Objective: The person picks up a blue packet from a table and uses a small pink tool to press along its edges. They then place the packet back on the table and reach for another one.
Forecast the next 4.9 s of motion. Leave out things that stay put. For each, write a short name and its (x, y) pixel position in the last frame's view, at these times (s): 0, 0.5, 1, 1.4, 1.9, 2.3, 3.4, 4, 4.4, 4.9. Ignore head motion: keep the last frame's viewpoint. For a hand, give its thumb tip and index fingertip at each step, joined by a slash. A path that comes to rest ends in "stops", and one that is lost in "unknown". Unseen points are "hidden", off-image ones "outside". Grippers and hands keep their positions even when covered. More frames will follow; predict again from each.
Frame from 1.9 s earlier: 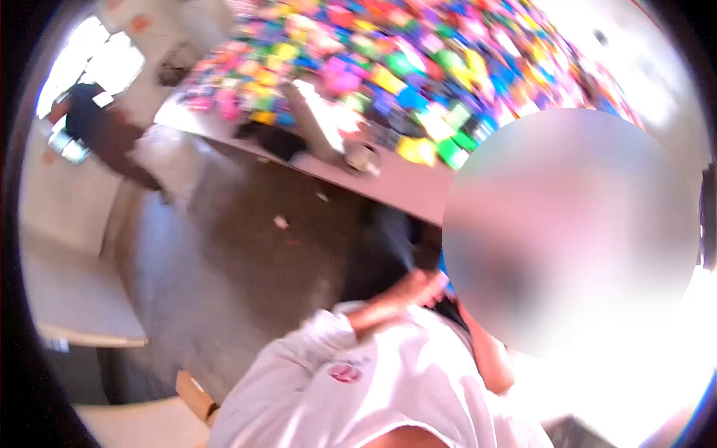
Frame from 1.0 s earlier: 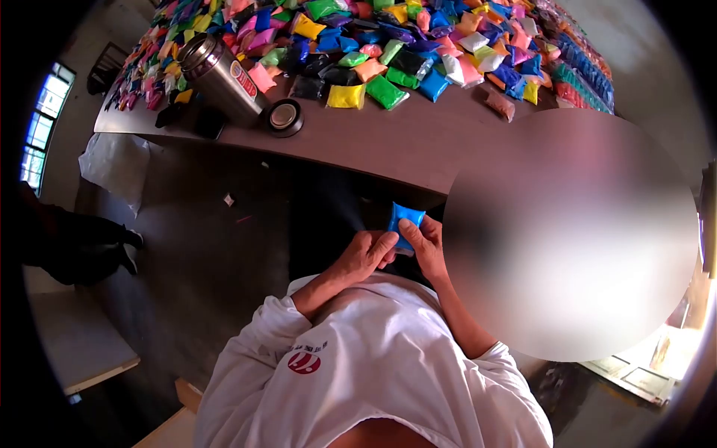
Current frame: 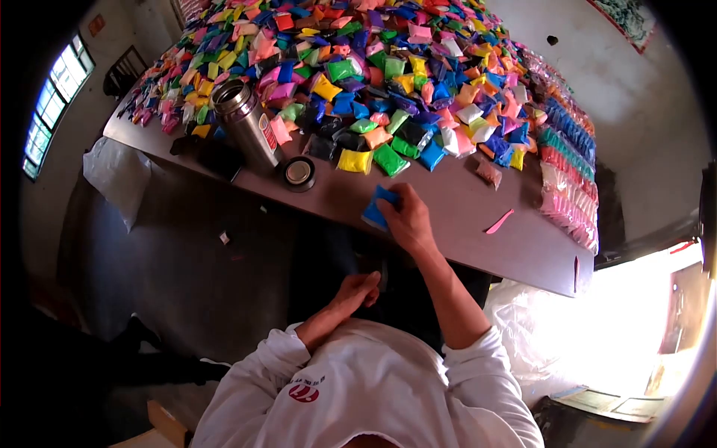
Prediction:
blue clay packet: (381, 208) (351, 183) (345, 184) (351, 176) stops
blue clay packet: (343, 104) (343, 104) (343, 104) (343, 104) (341, 93) (401, 182) (400, 282) (428, 266) (441, 260) (436, 257)
left hand: (379, 274)/(371, 298) (383, 261)/(376, 281) (385, 262)/(377, 280) (382, 258)/(373, 278) (374, 250)/(366, 269) (374, 255)/(376, 276) (401, 279)/(399, 288) (434, 279)/(432, 277) (450, 273)/(442, 272) (448, 262)/(439, 274)
right hand: (384, 202)/(393, 190) (358, 180)/(365, 166) (346, 185)/(349, 168) (348, 151)/(345, 137) (344, 89)/(346, 86) (419, 170)/(406, 176) (416, 286)/(413, 283) (447, 275)/(442, 271) (461, 269)/(454, 265) (505, 237)/(505, 238)

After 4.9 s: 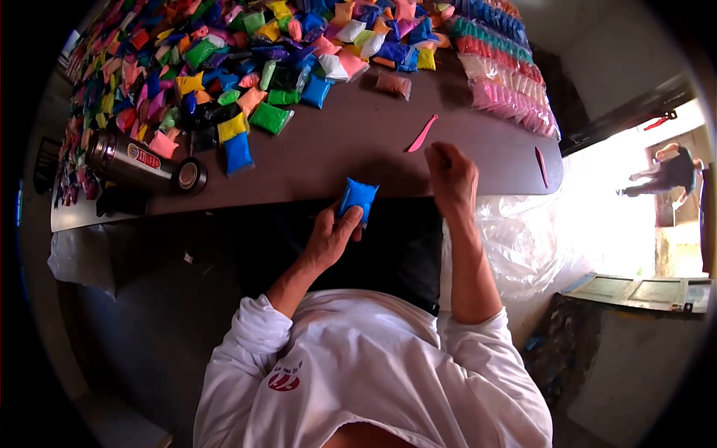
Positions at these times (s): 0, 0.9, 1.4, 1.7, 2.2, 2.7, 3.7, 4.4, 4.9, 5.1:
pink plastic knife: (422, 133) (409, 130) (379, 99) (351, 112) stops
slim pink sculpting tool: (541, 167) (541, 167) (541, 167) (541, 167) (522, 157) (393, 212) (370, 194) (367, 195) (377, 183) (378, 185)
right hand: (426, 152)/(430, 153) (414, 147)/(420, 144) (397, 91)/(403, 94) (522, 129)/(523, 129) (524, 158)/(522, 157) (386, 241)/(384, 197) (371, 201)/(367, 192) (374, 201)/(371, 195) (379, 197)/(377, 187) (384, 191)/(380, 188)

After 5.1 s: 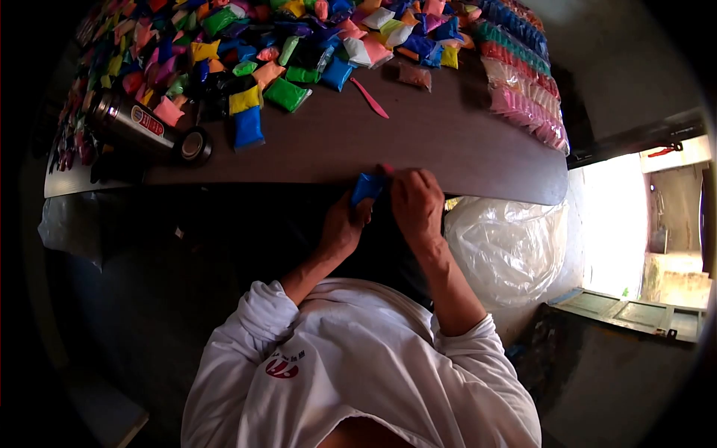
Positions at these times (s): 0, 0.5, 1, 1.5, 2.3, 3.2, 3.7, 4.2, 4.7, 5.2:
blue clay packet: (366, 188) (366, 184) (363, 183) (364, 185) (361, 188) (356, 192) (347, 191) (344, 193) (347, 228) (374, 202)
slim pink sculpting tool: (391, 175) (376, 186) (390, 170) (401, 186) hidden (391, 170) (363, 161) (392, 170) (383, 220) (412, 218)
left hand: (369, 198)/(368, 207) (368, 193)/(370, 211) (365, 189)/(368, 208) (365, 193)/(367, 210) (354, 193)/(359, 219) (349, 198)/(352, 223) (329, 189)/(342, 216) (327, 193)/(341, 219) (366, 219)/(372, 234) (352, 200)/(377, 211)
right hand: (398, 182)/(395, 178) (390, 191)/(386, 187) (397, 177)/(396, 171) (395, 181)/(394, 167) (381, 161)/(375, 156) (388, 166)/(387, 159) (368, 162)/(364, 156) (389, 165)/(385, 159) (367, 231)/(351, 212) (387, 204)/(378, 199)

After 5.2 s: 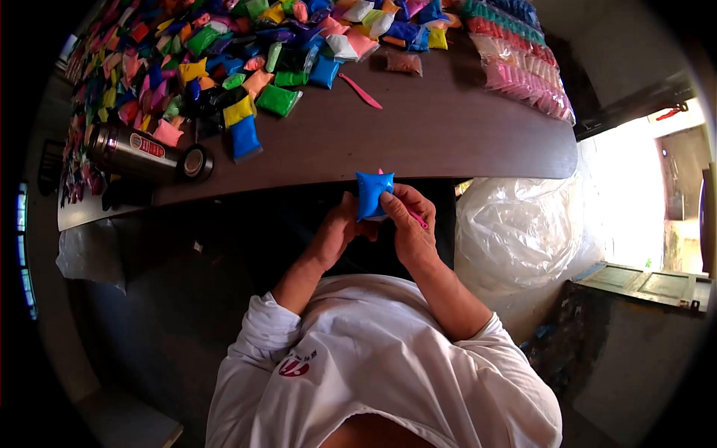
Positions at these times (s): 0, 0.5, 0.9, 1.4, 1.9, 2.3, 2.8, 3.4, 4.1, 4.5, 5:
blue clay packet: (374, 195) (353, 185) (354, 181) (354, 181) (353, 179) (351, 179) (348, 176) (343, 171) (347, 158) (343, 160) (344, 164)
slim pink sculpting tool: (407, 207) (396, 181) (404, 194) (385, 167) (388, 176) (395, 174) (377, 179) (371, 186) (377, 158) stops
left hand: (351, 195)/(379, 203) (359, 194)/(368, 207) (360, 186)/(364, 205) (360, 186)/(363, 207) (359, 185)/(362, 208) (357, 185)/(360, 207) (358, 184)/(359, 202) (346, 185)/(350, 205) (335, 182)/(349, 205) (344, 177)/(361, 199) (341, 172)/(363, 196)
right hand: (386, 196)/(377, 192) (390, 190)/(390, 180) (390, 184)/(391, 177) (373, 163)/(376, 159) (368, 163)/(373, 163) (372, 161)/(380, 162) (357, 172)/(364, 171) (355, 178)/(358, 175) (360, 157)/(363, 153) (360, 150)/(362, 142) (366, 157)/(365, 150)

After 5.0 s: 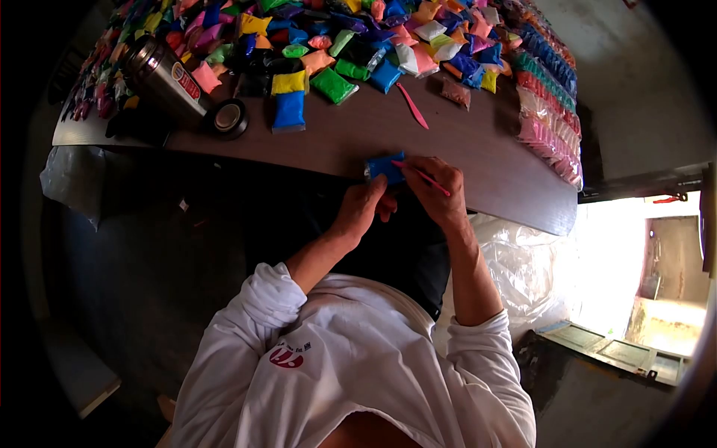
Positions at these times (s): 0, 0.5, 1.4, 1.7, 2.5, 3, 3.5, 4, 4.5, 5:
slim pink sculpting tool: (423, 176) (410, 181) (431, 172) (429, 172) (433, 177) (438, 176) (439, 195) (428, 200) (433, 202) (431, 181)
left hand: (382, 177)/(392, 204) (385, 174)/(389, 210) (385, 179)/(386, 214) (388, 179)/(387, 214) (392, 181)/(389, 215) (395, 182)/(391, 215) (390, 182)/(389, 215) stops
right hand: (409, 170)/(410, 163) (397, 170)/(403, 169) (413, 160)/(420, 164) (414, 162)/(419, 164) (419, 161)/(426, 170) (419, 164)/(426, 170) (426, 176)/(434, 184) (422, 184)/(427, 191) (426, 182)/(433, 189) (419, 167)/(425, 172)

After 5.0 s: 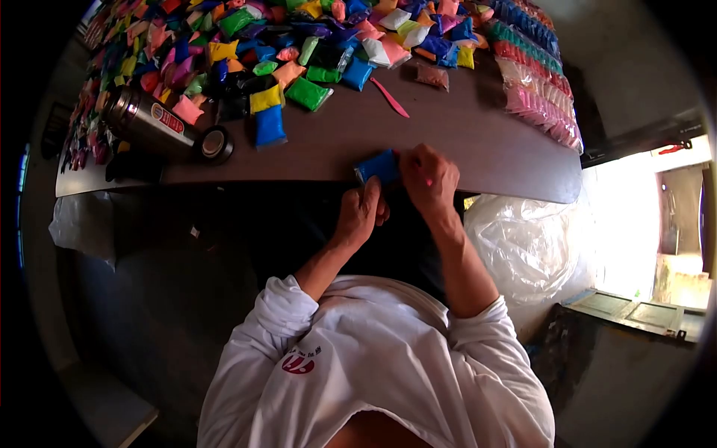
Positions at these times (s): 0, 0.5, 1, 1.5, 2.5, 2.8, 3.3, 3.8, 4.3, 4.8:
slim pink sculpting tool: (417, 169) (430, 166) (417, 170) (422, 170) (435, 181) (415, 183) (420, 175) (423, 188) (418, 186) (417, 187)
left hand: (376, 178)/(378, 214) (376, 181)/(376, 214) (366, 185)/(381, 212) (361, 182)/(373, 196) (378, 178)/(385, 207) (378, 177)/(385, 206) stops
right hand: (402, 158)/(410, 162) (411, 150)/(416, 154) (396, 159)/(393, 161) (399, 169)/(398, 170) (413, 169)/(415, 166) (403, 168)/(407, 170) (407, 164)/(416, 171) (408, 166)/(416, 173) (405, 170)/(413, 173) (403, 173)/(412, 177)

